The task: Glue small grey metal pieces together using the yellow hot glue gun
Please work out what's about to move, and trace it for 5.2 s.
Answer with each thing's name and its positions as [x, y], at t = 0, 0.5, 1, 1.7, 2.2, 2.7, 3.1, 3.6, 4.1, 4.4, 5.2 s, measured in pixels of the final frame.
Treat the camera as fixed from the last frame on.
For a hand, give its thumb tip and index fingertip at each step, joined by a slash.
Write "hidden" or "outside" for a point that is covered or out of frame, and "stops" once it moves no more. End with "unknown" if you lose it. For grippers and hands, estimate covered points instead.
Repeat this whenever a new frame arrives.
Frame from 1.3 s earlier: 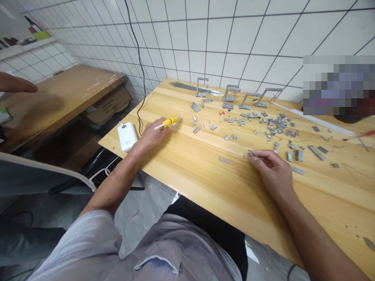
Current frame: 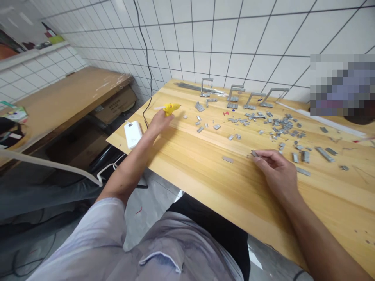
yellow hot glue gun: [171, 108] [180, 104] [177, 106] stops
short grey metal piece: [254, 154] [253, 154] [246, 154] [242, 164] [237, 167] stops
left hand: [172, 116]/[173, 114] [176, 110]/[177, 104] [199, 120]/[201, 121] [227, 162]/[229, 162] stops
right hand: [253, 155]/[253, 154] [253, 157]/[252, 154] [247, 157]/[245, 154] [246, 166]/[241, 163] [242, 169]/[238, 167] [241, 168]/[237, 167] stops

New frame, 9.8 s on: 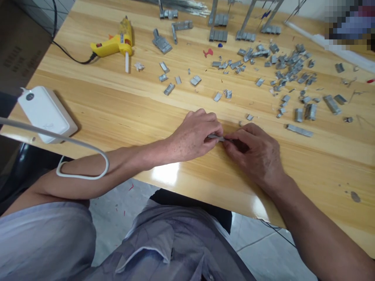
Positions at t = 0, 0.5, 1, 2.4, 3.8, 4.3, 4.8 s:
longer grey metal strip: [214, 137] [215, 137] [220, 140] [215, 137] [222, 138] stops
short grey metal piece: [222, 139] [224, 139] [226, 141] [224, 140] [232, 141] stops
left hand: [214, 136]/[216, 139] [216, 137]/[217, 137] [215, 138]/[223, 140] [216, 138]/[214, 138] [222, 138]/[221, 136] [220, 135]/[220, 136] [217, 132]/[218, 135]

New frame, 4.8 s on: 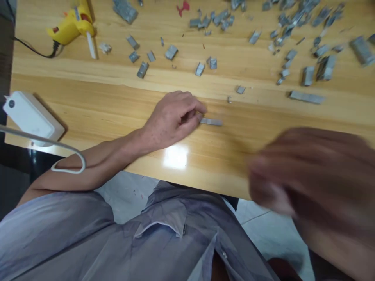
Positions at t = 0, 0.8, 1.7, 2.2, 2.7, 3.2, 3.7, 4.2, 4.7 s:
left hand: [201, 114]/[204, 117] [202, 121]/[206, 121] [208, 121]/[211, 117] [204, 114]/[207, 118] [204, 115]/[206, 119] [203, 116]/[207, 120] [207, 120]/[207, 122] [207, 120]/[207, 123] [205, 123]/[208, 123]

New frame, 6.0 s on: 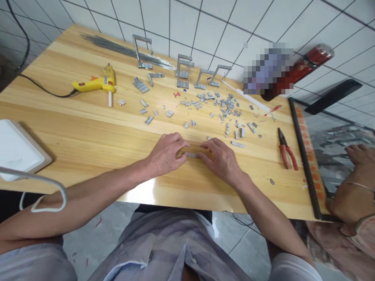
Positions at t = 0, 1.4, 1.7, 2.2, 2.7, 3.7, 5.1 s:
longer grey metal strip: [191, 155] [188, 153] [188, 153] [193, 153] [191, 151] [195, 145] [199, 147]
short grey metal piece: [198, 155] [194, 155] [194, 155] [199, 154] [197, 152] [203, 147] [204, 148]
left hand: [184, 152]/[188, 148] [186, 153]/[189, 152] [187, 153]/[187, 153] [190, 151]/[189, 154] [193, 156]/[194, 150] [199, 149]/[200, 145] [198, 148]/[202, 147]
right hand: [200, 153]/[199, 149] [197, 155]/[196, 156] [197, 154]/[197, 156] [198, 156]/[196, 156] [200, 154]/[197, 153] [207, 149]/[204, 148] [208, 148]/[206, 149]

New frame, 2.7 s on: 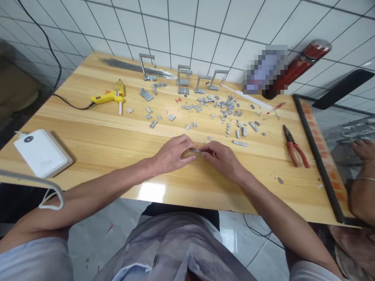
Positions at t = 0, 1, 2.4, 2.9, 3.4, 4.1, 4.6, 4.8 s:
longer grey metal strip: [193, 151] [196, 145] [200, 146] [197, 146] [201, 146] [197, 148] [197, 147] [197, 150]
short grey metal piece: [199, 151] [204, 147] [205, 147] [204, 148] [206, 149] [203, 148] stops
left hand: [195, 155]/[196, 149] [200, 148]/[201, 144] [199, 147]/[203, 146] [199, 148]/[204, 148] [196, 146]/[207, 145] [197, 150]/[201, 146] stops
right hand: [202, 153]/[199, 153] [209, 148]/[206, 147] [209, 147]/[207, 149] [207, 149]/[204, 150] stops

